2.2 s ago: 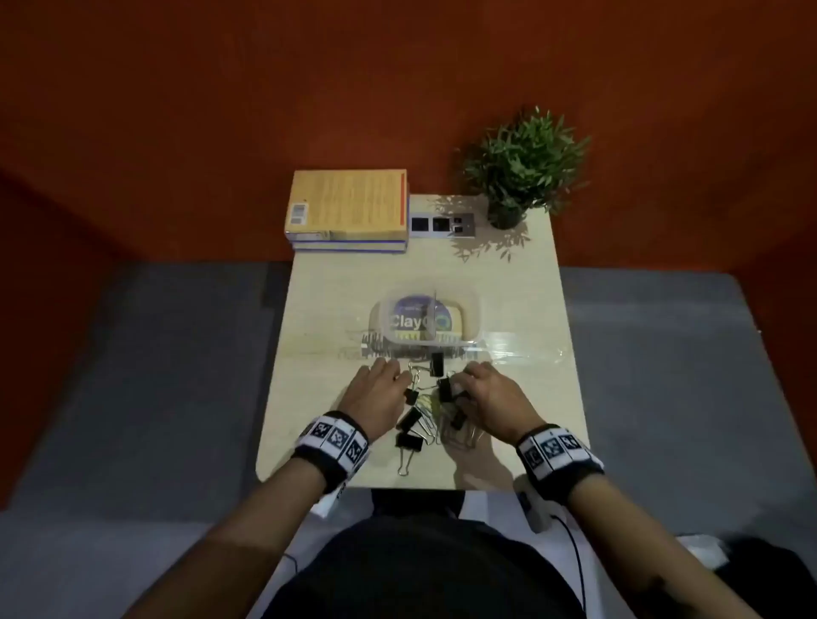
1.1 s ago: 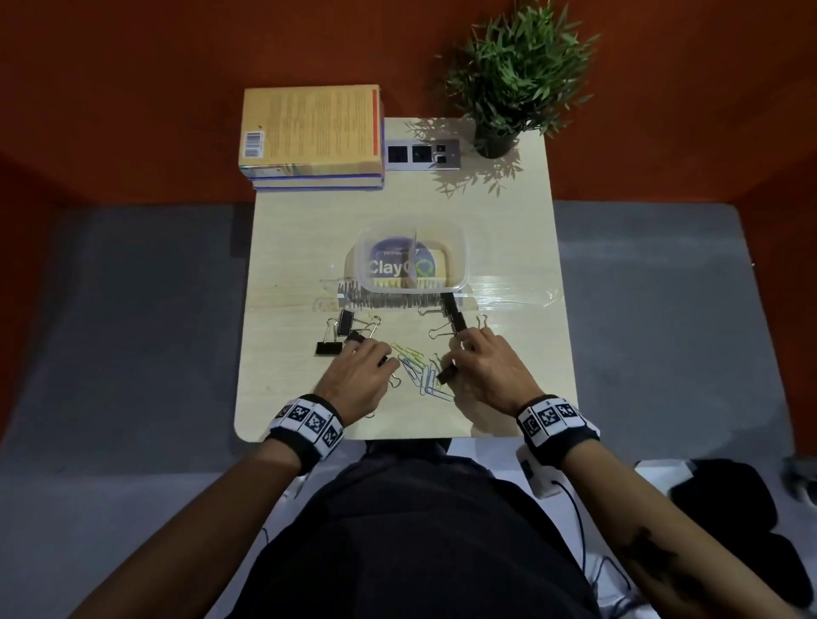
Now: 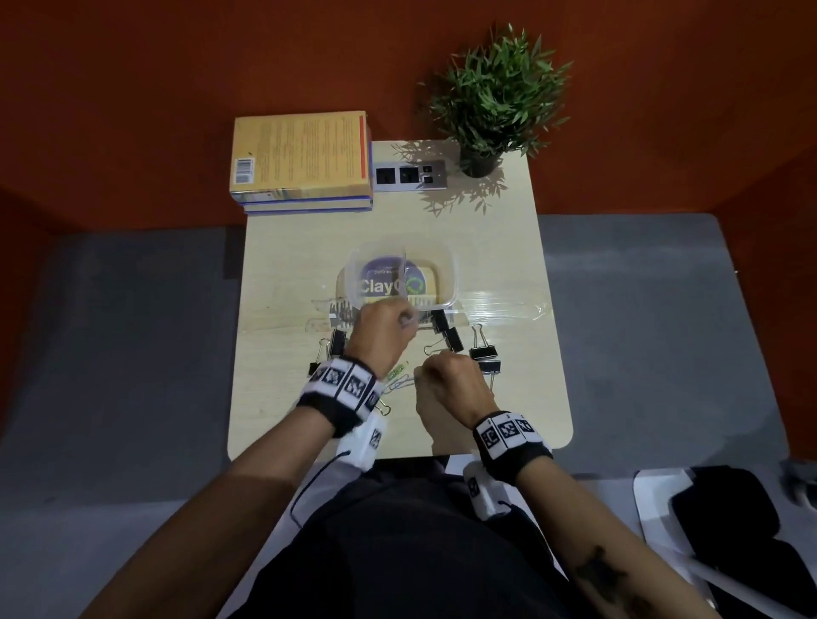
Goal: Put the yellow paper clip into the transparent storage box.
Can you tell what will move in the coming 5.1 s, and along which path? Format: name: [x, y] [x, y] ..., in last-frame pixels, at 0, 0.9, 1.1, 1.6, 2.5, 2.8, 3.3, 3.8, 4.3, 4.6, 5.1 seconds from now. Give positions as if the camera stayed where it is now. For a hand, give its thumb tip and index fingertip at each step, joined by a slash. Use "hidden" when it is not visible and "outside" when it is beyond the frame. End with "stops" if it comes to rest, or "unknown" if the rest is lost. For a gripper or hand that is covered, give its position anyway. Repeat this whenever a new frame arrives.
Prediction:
yellow paper clip: [396, 371] [396, 371] [396, 371] [396, 371] [396, 371] [396, 371] [418, 345] [441, 317] [465, 288] [434, 266] [420, 278]
blue paper clip: [411, 387] [411, 387] [411, 387] [401, 363] [433, 258] hidden hidden hidden hidden hidden hidden
white paper clip: hidden hidden hidden hidden [455, 300] [436, 277] hidden hidden hidden hidden hidden
left hand: [410, 324]/[414, 326] [404, 385]/[395, 371] [402, 378]/[395, 375] [396, 367]/[397, 369] [430, 266]/[430, 263] [382, 296]/[393, 291] [386, 376]/[387, 370] [381, 363]/[381, 364] [428, 286]/[432, 291] [399, 275]/[411, 277] [345, 376]/[333, 336]
right hand: [428, 376]/[433, 382] [443, 392]/[436, 386] [453, 392]/[450, 390] [417, 377]/[413, 365] [459, 306]/[459, 311] [439, 287]/[445, 296] [417, 384]/[416, 377] [430, 366]/[429, 368] [467, 294]/[466, 293] [450, 276]/[443, 285] [450, 351]/[467, 330]

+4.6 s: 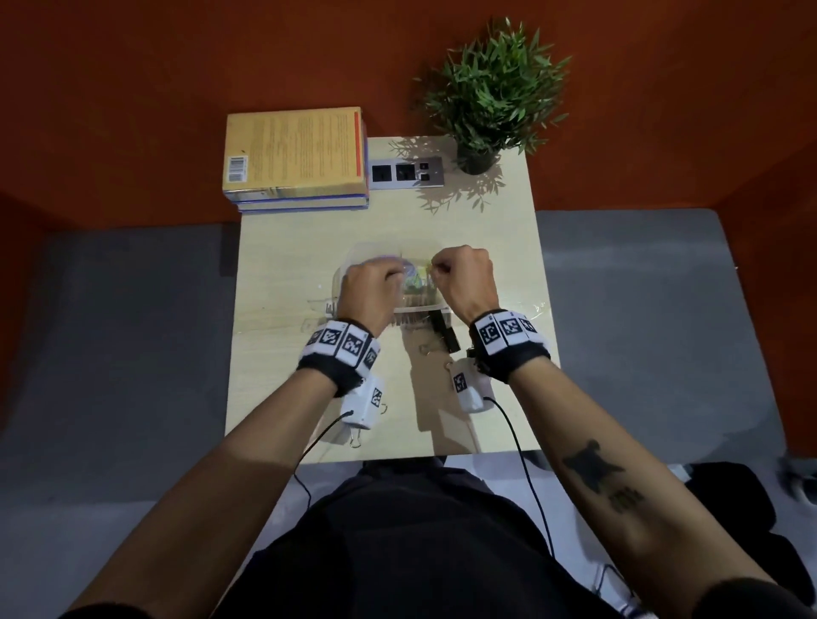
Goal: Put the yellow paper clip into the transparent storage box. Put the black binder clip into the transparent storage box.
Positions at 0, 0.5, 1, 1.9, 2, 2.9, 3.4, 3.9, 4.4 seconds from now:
black binder clip: [342, 361] [342, 361] [368, 370] [367, 370] [367, 370] [367, 370] [371, 369] [353, 334] hidden
black binder clip: [332, 343] [332, 343] [358, 344] [323, 329] [327, 316] [371, 289] [371, 289] [371, 289] hidden
black binder clip: [319, 370] [324, 368] hidden hidden hidden hidden hidden [331, 342] hidden
black binder clip: [438, 320] [438, 320] [405, 326] stops
black binder clip: [451, 340] [448, 338] [422, 345] [411, 285] [388, 264] [383, 267] [383, 267] [383, 267] hidden
black binder clip: [474, 376] [474, 376] [474, 376] [474, 376] [474, 376] [434, 371] [425, 363] [426, 311] [342, 251]
left hand: [395, 277]/[406, 278] [341, 378]/[329, 338] [341, 374]/[366, 344] [332, 346]/[335, 322] [337, 330]/[336, 307] [334, 385]/[339, 355] [348, 371]/[365, 355] [348, 352]/[348, 328] [339, 284]/[342, 270]
right hand: [446, 277]/[439, 286] [447, 353]/[464, 331] [418, 359]/[419, 323] [390, 292]/[390, 279] [369, 273]/[372, 262] [432, 398]/[436, 368] [427, 365]/[435, 358] [435, 325]/[438, 310] [368, 264]/[378, 241]

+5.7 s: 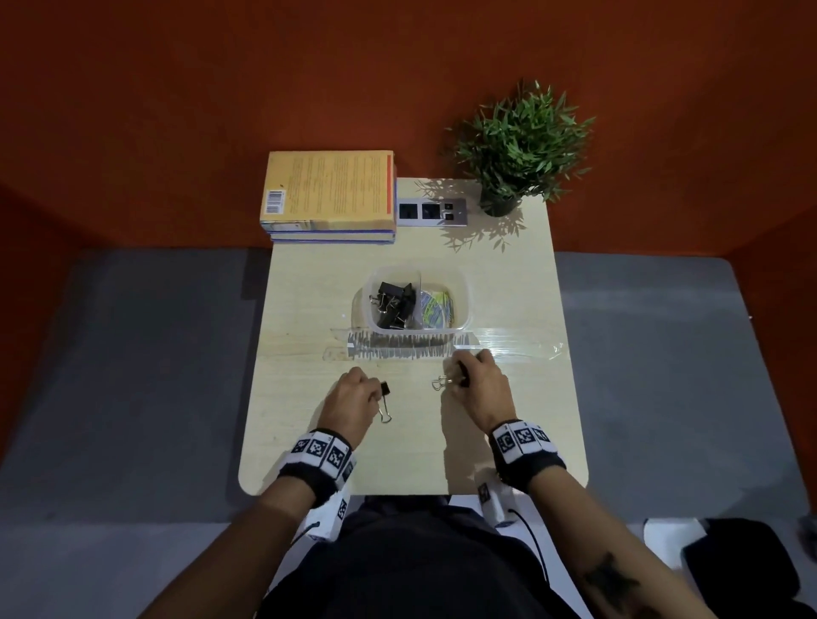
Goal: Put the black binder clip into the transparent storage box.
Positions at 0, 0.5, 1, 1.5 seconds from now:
black binder clip: [373, 449] [373, 449] [384, 409] [394, 371]
black binder clip: [383, 389] [358, 345] [408, 280] [406, 281]
black binder clip: [461, 373] [401, 297] hidden hidden
left hand: [369, 404]/[376, 406] [371, 348]/[374, 337] [410, 285]/[403, 277] [333, 378]/[336, 379]
right hand: [456, 388]/[452, 371] [390, 316]/[393, 276] [379, 393]/[380, 366] [385, 378]/[394, 377]

